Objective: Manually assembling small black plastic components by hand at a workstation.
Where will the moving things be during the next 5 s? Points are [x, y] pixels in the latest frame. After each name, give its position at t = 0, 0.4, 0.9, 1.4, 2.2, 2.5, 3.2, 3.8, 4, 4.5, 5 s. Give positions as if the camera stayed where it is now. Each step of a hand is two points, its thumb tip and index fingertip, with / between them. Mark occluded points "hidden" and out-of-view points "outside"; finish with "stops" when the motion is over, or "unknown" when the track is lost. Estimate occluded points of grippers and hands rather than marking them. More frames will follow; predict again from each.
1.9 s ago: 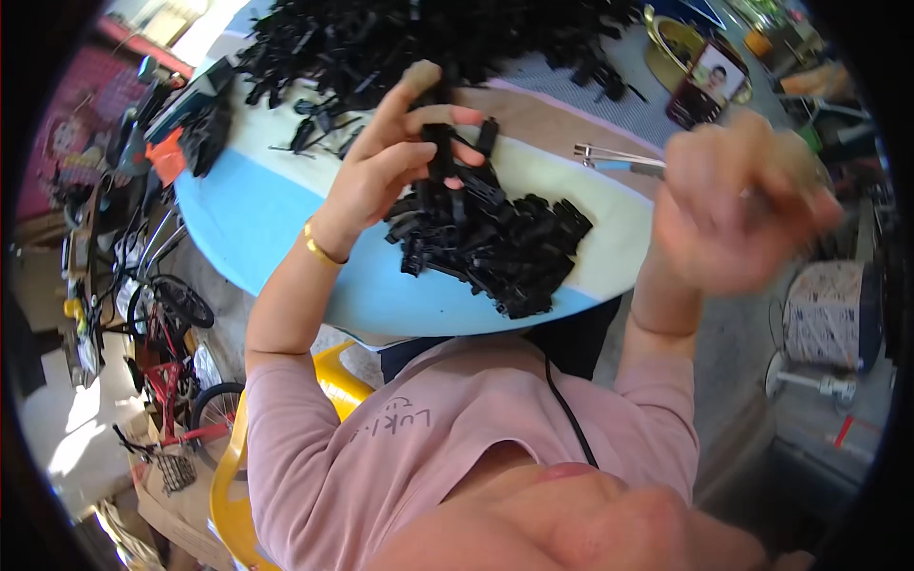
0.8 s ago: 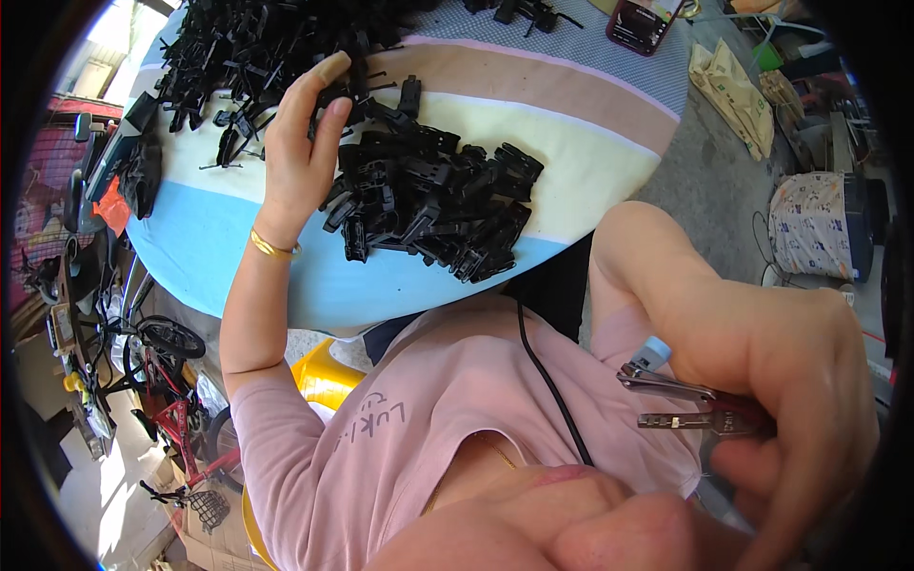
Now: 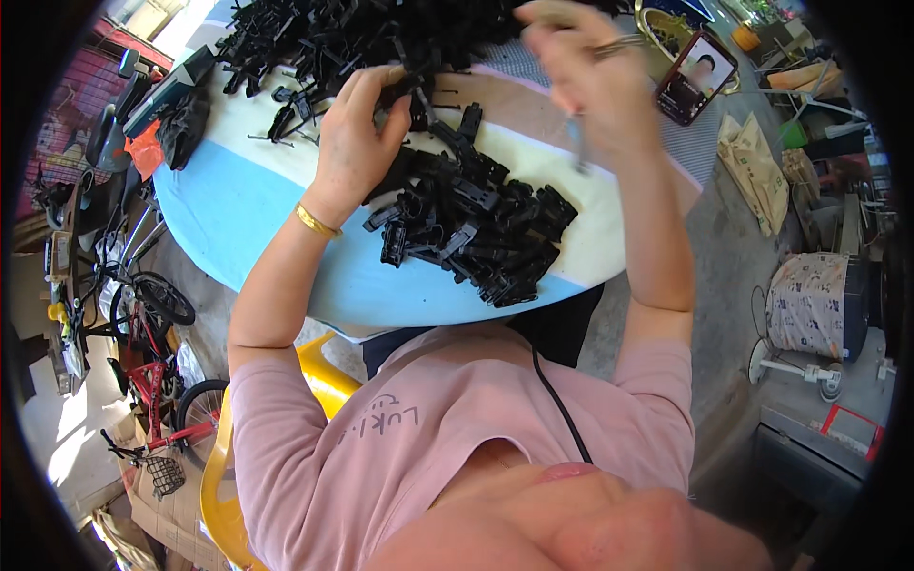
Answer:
metal nail clipper with blue tag: [607, 54] [456, 121] [473, 112] [463, 115] [464, 110] [454, 105] [461, 94] [461, 116] [458, 118] [463, 95] [481, 77]
black plastic clip: [391, 94] [413, 91] [437, 115] [431, 109] [425, 109] [433, 127] [426, 98] [430, 107] [427, 110] [440, 127] hidden
left hand: [406, 100]/[405, 79] [423, 101]/[424, 69] [448, 143]/[445, 86] [446, 130]/[440, 84] [449, 122]/[422, 70] [446, 172]/[429, 74] [429, 114]/[419, 104] [434, 123]/[428, 94] [432, 130]/[424, 102] [456, 146]/[433, 93] [418, 114]/[431, 80]
right hand: [540, 40]/[524, 24] [438, 140]/[438, 125] [451, 116]/[452, 98] [459, 113]/[448, 115] [459, 111]/[452, 108] [449, 117]/[444, 99] [477, 92]/[463, 94] [458, 114]/[447, 116] [454, 116]/[443, 119] [480, 91]/[466, 91] [480, 86]/[474, 75]

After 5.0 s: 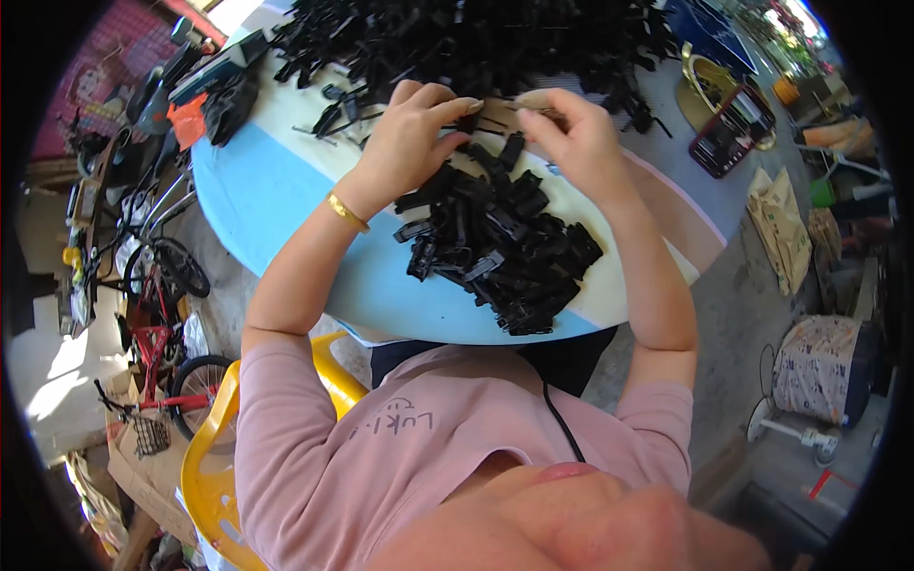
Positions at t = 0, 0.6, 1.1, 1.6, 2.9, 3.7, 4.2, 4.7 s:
metal nail clipper with blue tag: [526, 108] [513, 120] [514, 152] [497, 143] [507, 139] [510, 136] [503, 153] [537, 145]
black plastic clip: [466, 120] [468, 115] [484, 163] [476, 125] [471, 142] [477, 139] [480, 141] [498, 157]
left hand: [460, 136]/[477, 105] [465, 130]/[449, 108] [470, 172]/[482, 145] [478, 150]/[492, 99] [484, 167]/[464, 94] [478, 161]/[467, 149] [482, 165]/[478, 133] [501, 194]/[500, 140]
right hand: [524, 117]/[519, 105] [486, 143]/[491, 112] [502, 166]/[485, 134] [511, 139]/[494, 133] [495, 150]/[495, 135] [510, 139]/[498, 116] [501, 153]/[494, 162] [531, 127]/[524, 134]

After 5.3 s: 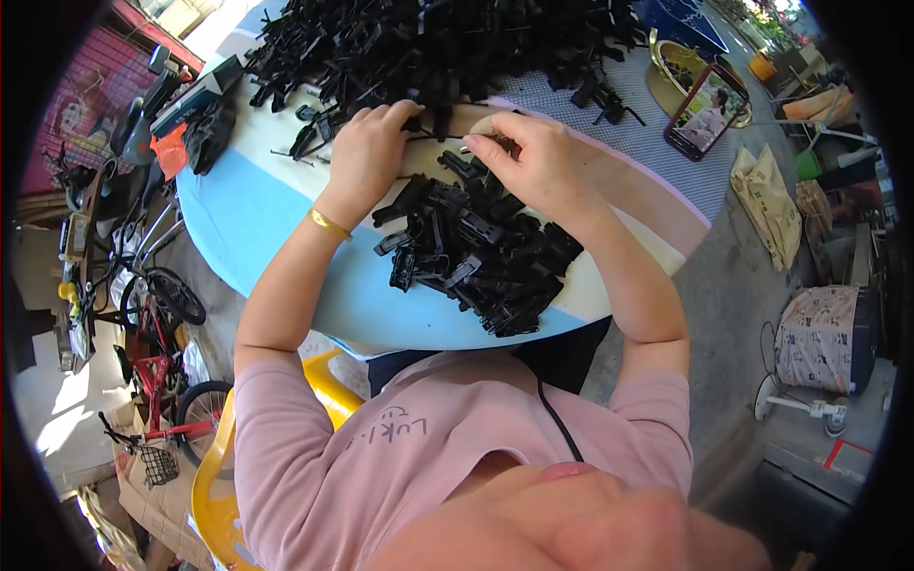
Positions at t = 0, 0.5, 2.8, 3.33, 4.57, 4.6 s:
metal nail clipper with blue tag: [488, 143] [479, 145] [473, 171] [474, 155] [476, 137] [472, 136]
black plastic clip: [416, 123] [451, 143] [421, 147] [442, 151] hidden hidden
left hand: [403, 134]/[417, 103] [450, 163]/[437, 95] [399, 127]/[433, 113] [453, 171]/[453, 132] [483, 217]/[490, 186] [477, 201]/[480, 175]
right hand: [471, 145]/[479, 135] [462, 161]/[458, 129] [460, 179]/[469, 164] [471, 149]/[462, 146] [483, 134]/[483, 126] [476, 137]/[475, 129]

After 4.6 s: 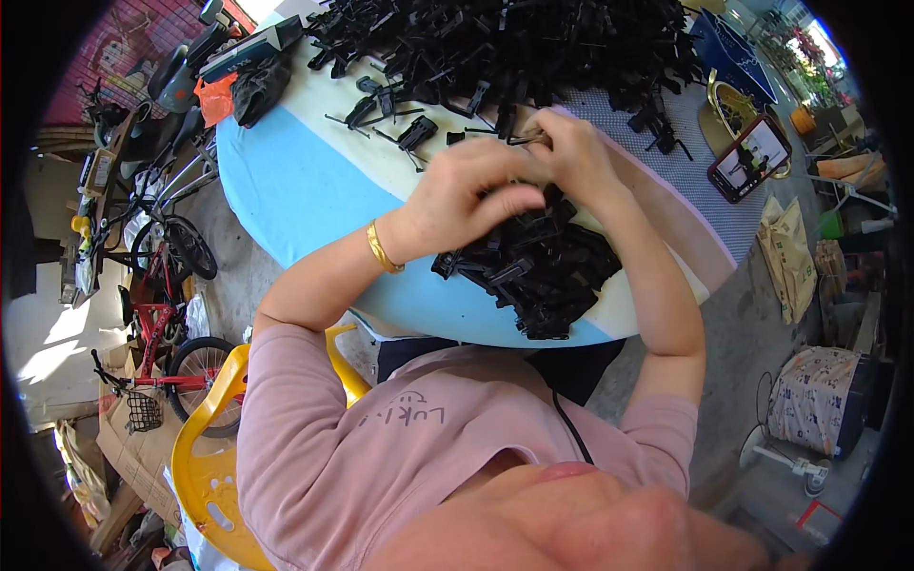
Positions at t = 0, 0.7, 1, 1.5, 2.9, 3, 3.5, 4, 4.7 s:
metal nail clipper with blue tag: [528, 138] [536, 151] [564, 132] [526, 161] [546, 148] [533, 154] [533, 158] [544, 147] [556, 134]
black plastic clip: hidden [487, 109] [489, 118] [501, 146] [511, 144] [507, 141] [506, 149] hidden hidden
left hand: [534, 201]/[541, 177] [479, 128]/[496, 68] [498, 138]/[505, 100] [512, 166]/[511, 132] [515, 162]/[506, 145] [516, 164]/[509, 137] [515, 170]/[509, 144] [528, 242]/[546, 195] [491, 153]/[509, 131]
right hand: [533, 140]/[533, 133] [517, 162]/[523, 152] [552, 134]/[544, 125] [526, 158]/[512, 156] [551, 146]/[535, 137] [538, 154]/[530, 158] [532, 162]/[517, 170] [521, 167]/[526, 154] [557, 135]/[556, 122]

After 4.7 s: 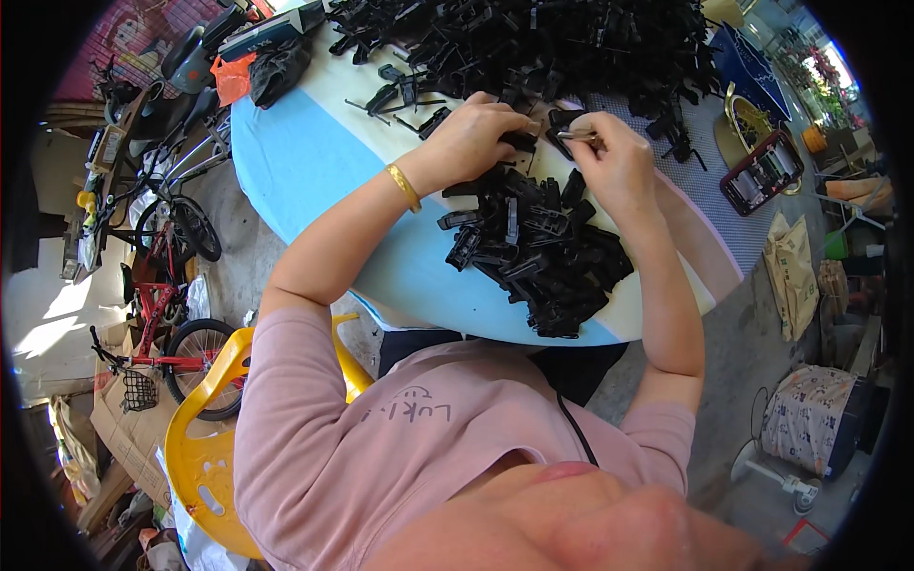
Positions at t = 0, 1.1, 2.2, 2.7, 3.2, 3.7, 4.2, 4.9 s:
metal nail clipper with blue tag: [578, 136] [565, 152] [566, 147] [597, 156] [560, 153] [559, 165] [580, 118] [570, 148]
black plastic clip: [518, 140] [534, 139] [534, 141] [557, 173] [542, 140] [535, 155] hidden hidden
black plastic clip: hidden hidden hidden hidden [568, 119] [568, 119] [567, 140] [545, 120]
left hand: [512, 149]/[531, 128] [535, 172]/[546, 128] [540, 168]/[541, 119] [529, 190]/[562, 142] [546, 160]/[544, 141] [543, 170]/[541, 148] [559, 274]/[589, 209] [551, 182]/[542, 87]
right hand: [579, 136]/[579, 124] [562, 145]/[557, 146] [572, 144]/[558, 143] [571, 170]/[566, 150] [568, 154]/[560, 152] [557, 167]/[551, 170] [592, 120]/[582, 100] [557, 131]/[549, 132]

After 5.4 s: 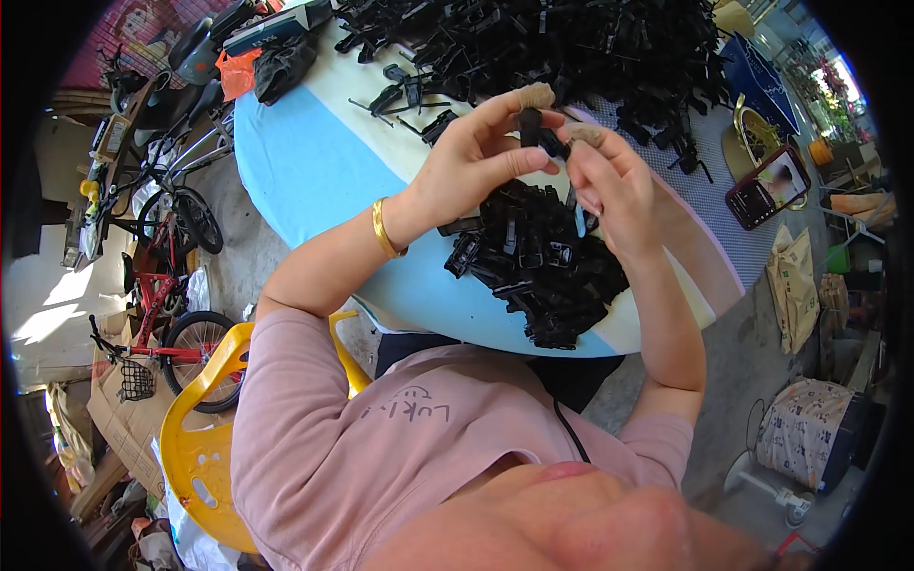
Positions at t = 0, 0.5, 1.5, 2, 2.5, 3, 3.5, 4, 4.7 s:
metal nail clipper with blue tag: [570, 154] [557, 167] [555, 170] [557, 162] [557, 173] [563, 162] [561, 176] [646, 133] [562, 176]
black plastic clip: [530, 128] [542, 148] [542, 158] [530, 155] hidden hidden hidden hidden hidden
black plastic clip: hidden hidden hidden hidden hidden hidden hidden [634, 125] [535, 177]
left hand: [545, 167]/[545, 88] [547, 170]/[547, 136] [550, 183]/[547, 152] [548, 167]/[541, 146] [515, 131]/[545, 119] [550, 173]/[557, 141] [548, 180]/[543, 152] [563, 257]/[596, 197] [545, 178]/[571, 160]
right hand: [578, 147]/[561, 139] [560, 162]/[553, 166] [564, 170]/[555, 176] [559, 162]/[547, 172] [557, 186]/[569, 181] [574, 158]/[563, 158] [559, 172]/[542, 173] [644, 138]/[651, 121] [570, 181]/[554, 155]

